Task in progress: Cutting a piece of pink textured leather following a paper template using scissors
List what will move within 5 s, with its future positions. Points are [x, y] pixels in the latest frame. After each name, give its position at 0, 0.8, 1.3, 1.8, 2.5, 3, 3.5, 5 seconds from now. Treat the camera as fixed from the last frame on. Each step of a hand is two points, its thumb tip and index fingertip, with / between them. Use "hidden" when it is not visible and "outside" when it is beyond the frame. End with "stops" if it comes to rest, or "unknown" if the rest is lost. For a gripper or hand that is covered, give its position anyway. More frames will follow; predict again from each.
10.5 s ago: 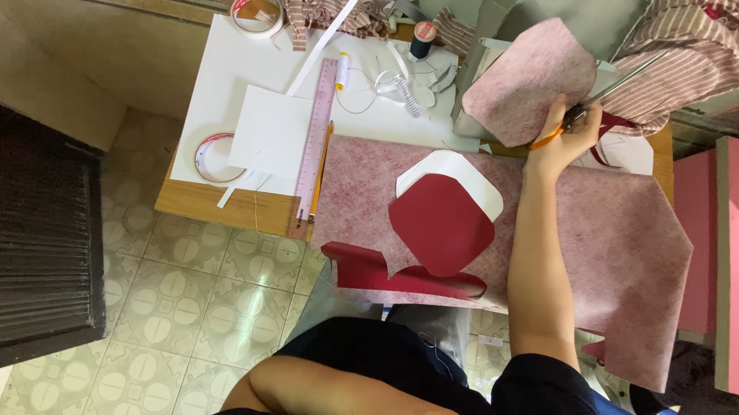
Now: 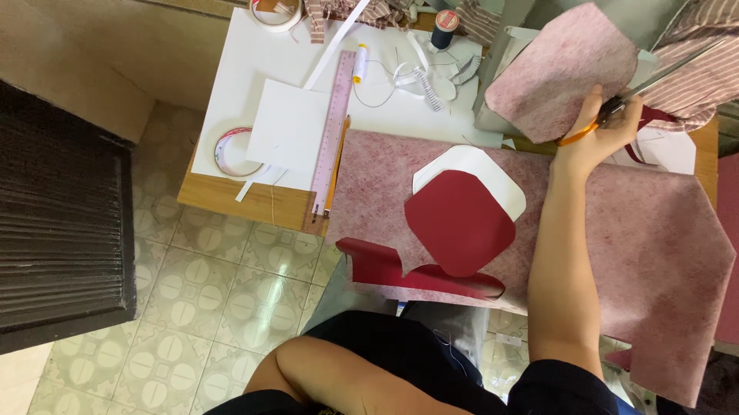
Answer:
pink rounded leather piece: [560, 71] [561, 76] [557, 76] [554, 70] [555, 83] [556, 76] [555, 81] [522, 106]
orange-handled scissors: [620, 100] [623, 105] [619, 106] [619, 99] [616, 113] [619, 105] [618, 107] [597, 110]
right hand: [603, 89]/[606, 102] [605, 92]/[610, 100] [597, 92]/[615, 91] [596, 88]/[610, 89] [602, 99]/[617, 100] [600, 96]/[601, 104] [600, 93]/[601, 103] [563, 102]/[575, 104]

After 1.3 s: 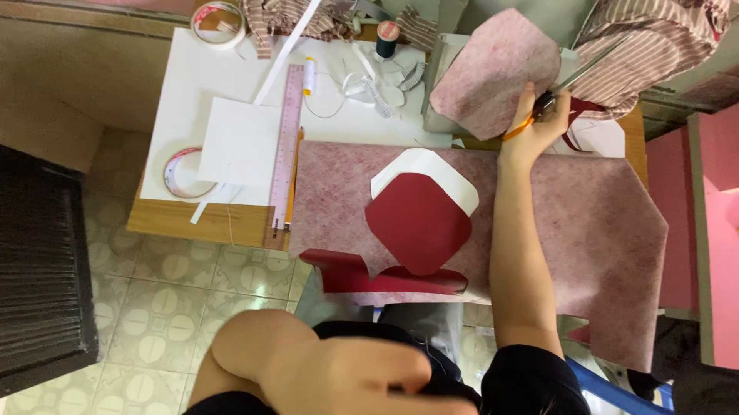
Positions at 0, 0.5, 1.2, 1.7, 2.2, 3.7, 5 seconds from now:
pink rounded leather piece: [495, 73] [492, 68] [494, 79] [492, 73] [492, 77] [465, 103] [435, 81]
orange-handled scissors: [552, 97] [551, 90] [550, 103] [549, 95] [549, 97] [531, 101] [509, 105]
right hand: [531, 85]/[547, 83] [530, 81]/[542, 82] [537, 91]/[550, 91] [532, 88]/[534, 96] [532, 86]/[534, 95] [501, 96]/[512, 97] [482, 107]/[487, 99]

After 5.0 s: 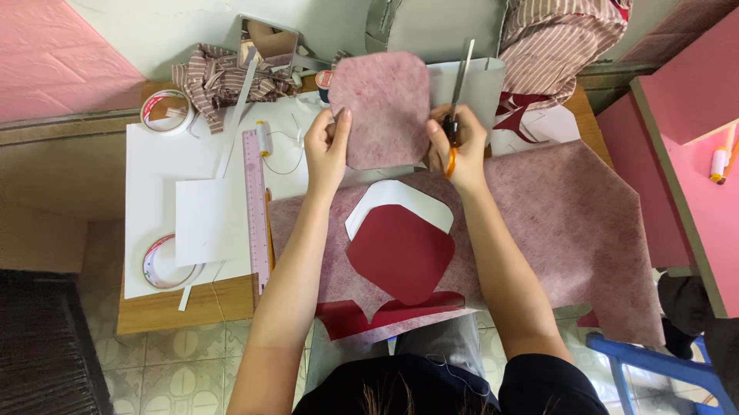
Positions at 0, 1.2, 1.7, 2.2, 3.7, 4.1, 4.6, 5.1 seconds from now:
pink rounded leather piece: [380, 110] [377, 111] [380, 113] [380, 115] [372, 115] [350, 98] [344, 97] [343, 95]
orange-handled scissors: [453, 115] [433, 131] [433, 127] [433, 126] [446, 116] [431, 126] [417, 137] [416, 137]
left hand: [345, 113]/[349, 117] [341, 114]/[343, 118] [345, 118]/[345, 122] [347, 119]/[347, 125] [339, 118]/[340, 122] [316, 114]/[321, 120] [312, 114]/[316, 124] [312, 114]/[315, 124]
right hand: [428, 123]/[432, 114] [418, 136]/[416, 134] [418, 134]/[416, 122] [417, 133]/[414, 121] [430, 123]/[425, 127] [419, 136]/[414, 142] [407, 149]/[406, 156] [406, 150]/[406, 158]

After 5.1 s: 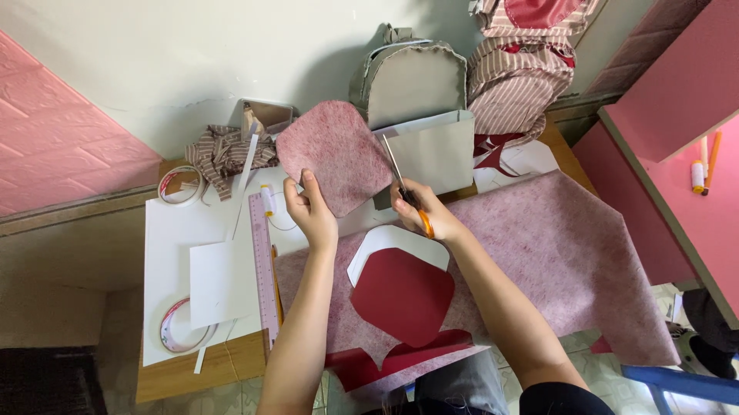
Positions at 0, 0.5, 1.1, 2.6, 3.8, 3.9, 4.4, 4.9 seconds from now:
pink rounded leather piece: [334, 157] [333, 158] [337, 159] [335, 160] [347, 164] [348, 164] [355, 167] [363, 173]
orange-handled scissors: [402, 187] [403, 188] [405, 185] [402, 184] [407, 181] [407, 182] [410, 180] [416, 177]
left hand: [307, 177]/[311, 185] [307, 178]/[309, 192] [311, 180]/[313, 193] [312, 181]/[313, 196] [318, 179]/[319, 190] [317, 179]/[319, 188] [323, 179]/[326, 188] [332, 181]/[334, 189]
right hand: [394, 200]/[395, 206] [394, 199]/[394, 206] [395, 195]/[395, 202] [395, 196]/[394, 203] [397, 196]/[402, 202] [397, 197]/[403, 203] [401, 195]/[401, 199] [405, 190]/[401, 191]

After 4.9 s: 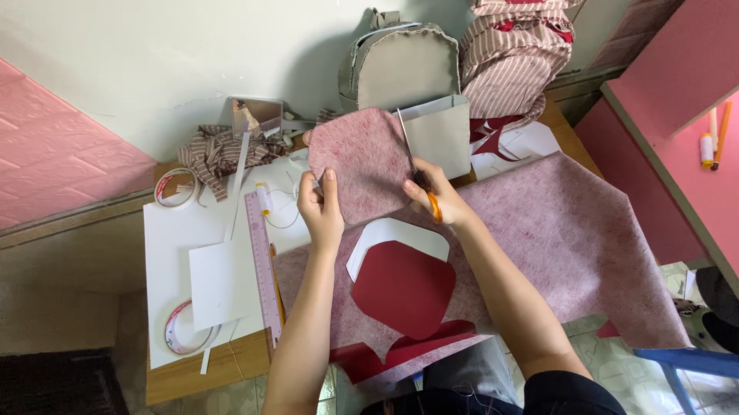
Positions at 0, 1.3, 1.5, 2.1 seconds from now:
pink rounded leather piece: [359, 166] [337, 155] [344, 157] [360, 164]
left hand: [327, 176]/[331, 184] [308, 173]/[312, 179] [313, 172]/[317, 181] [327, 175]/[329, 182]

